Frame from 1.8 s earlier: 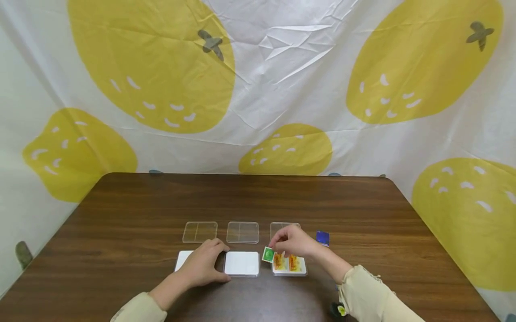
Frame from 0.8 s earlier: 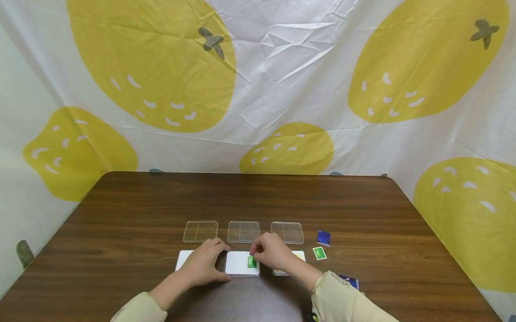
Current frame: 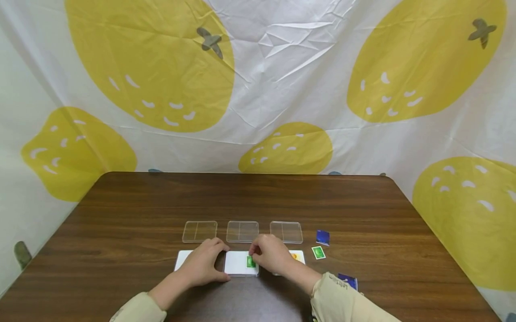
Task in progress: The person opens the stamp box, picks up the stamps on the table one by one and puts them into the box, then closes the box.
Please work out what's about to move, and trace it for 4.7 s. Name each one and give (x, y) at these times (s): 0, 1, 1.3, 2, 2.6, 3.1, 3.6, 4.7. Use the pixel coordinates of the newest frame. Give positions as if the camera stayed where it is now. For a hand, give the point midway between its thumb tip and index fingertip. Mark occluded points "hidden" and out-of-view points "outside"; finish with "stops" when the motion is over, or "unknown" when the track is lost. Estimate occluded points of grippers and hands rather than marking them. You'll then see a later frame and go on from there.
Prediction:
green stamp: (318, 253) (319, 253) (319, 253) (319, 253) (319, 252) (318, 253) (317, 253) (297, 246)
right hand: (256, 249) (319, 243) (318, 244) (319, 245) (320, 243) (318, 245) (319, 245) (302, 239)

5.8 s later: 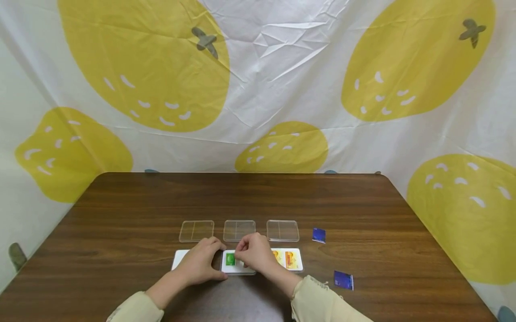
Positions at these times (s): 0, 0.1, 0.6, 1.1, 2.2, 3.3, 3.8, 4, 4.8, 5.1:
dark blue stamp: (343, 280) (343, 280) (343, 280) (343, 280) (343, 280) (343, 279) (338, 271) stops
right hand: (242, 248) (242, 249) (242, 250) (242, 249) (329, 253) (342, 274) (339, 267) (338, 258) (335, 264) (336, 265)

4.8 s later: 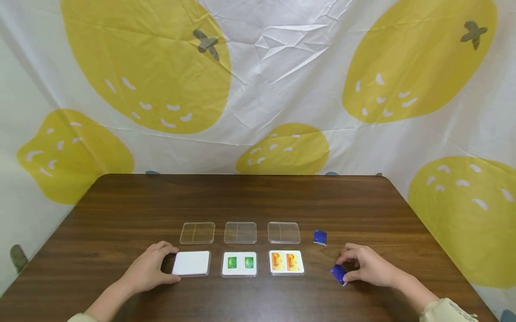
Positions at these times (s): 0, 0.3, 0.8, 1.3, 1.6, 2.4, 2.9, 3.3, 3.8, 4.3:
dark blue stamp: (339, 274) (338, 274) (338, 269) (334, 266) (320, 253) (232, 251) (201, 258) (200, 260) stops
right hand: (336, 267) (337, 267) (335, 260) (336, 254) (323, 243) (241, 240) (212, 246) stops

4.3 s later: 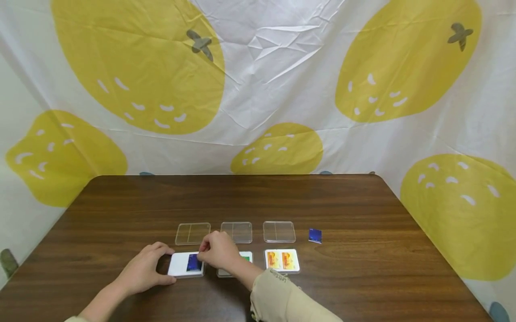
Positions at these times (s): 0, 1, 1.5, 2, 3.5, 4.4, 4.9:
dark blue stamp: (315, 235) (315, 235) (315, 235) (315, 235) (316, 232) (313, 233) (294, 232)
right hand: (209, 247) (315, 222) (316, 229) (315, 230) (318, 226) (318, 224) (300, 223)

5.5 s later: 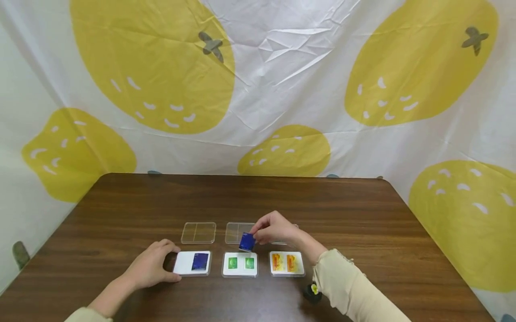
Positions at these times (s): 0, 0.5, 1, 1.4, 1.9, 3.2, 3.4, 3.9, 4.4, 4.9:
dark blue stamp: (248, 241) (200, 255) (182, 260) stops
right hand: (256, 232) (211, 243) (194, 247) (195, 247) (196, 248) (295, 226) (295, 228) (293, 231) (293, 231) (300, 237)

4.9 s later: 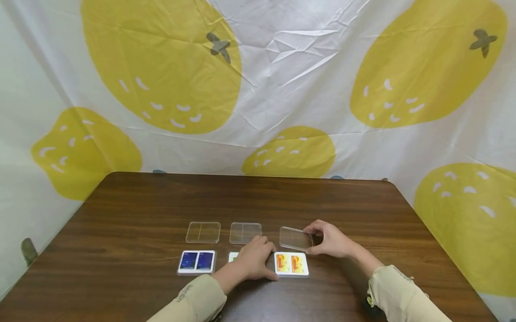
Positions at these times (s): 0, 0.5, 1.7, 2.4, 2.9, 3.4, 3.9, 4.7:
clear plastic lid: (296, 239) (295, 259) (291, 263) (298, 263) stops
clear plastic lid: (246, 233) (246, 233) (246, 233) (246, 233) (246, 233) (245, 235) (248, 246) (245, 264)
left hand: (278, 260) (278, 260) (279, 261) (260, 261) (238, 263) stops
right hand: (304, 238) (306, 256) (301, 259) (296, 244) (268, 230) (258, 232) (262, 243) (261, 259)

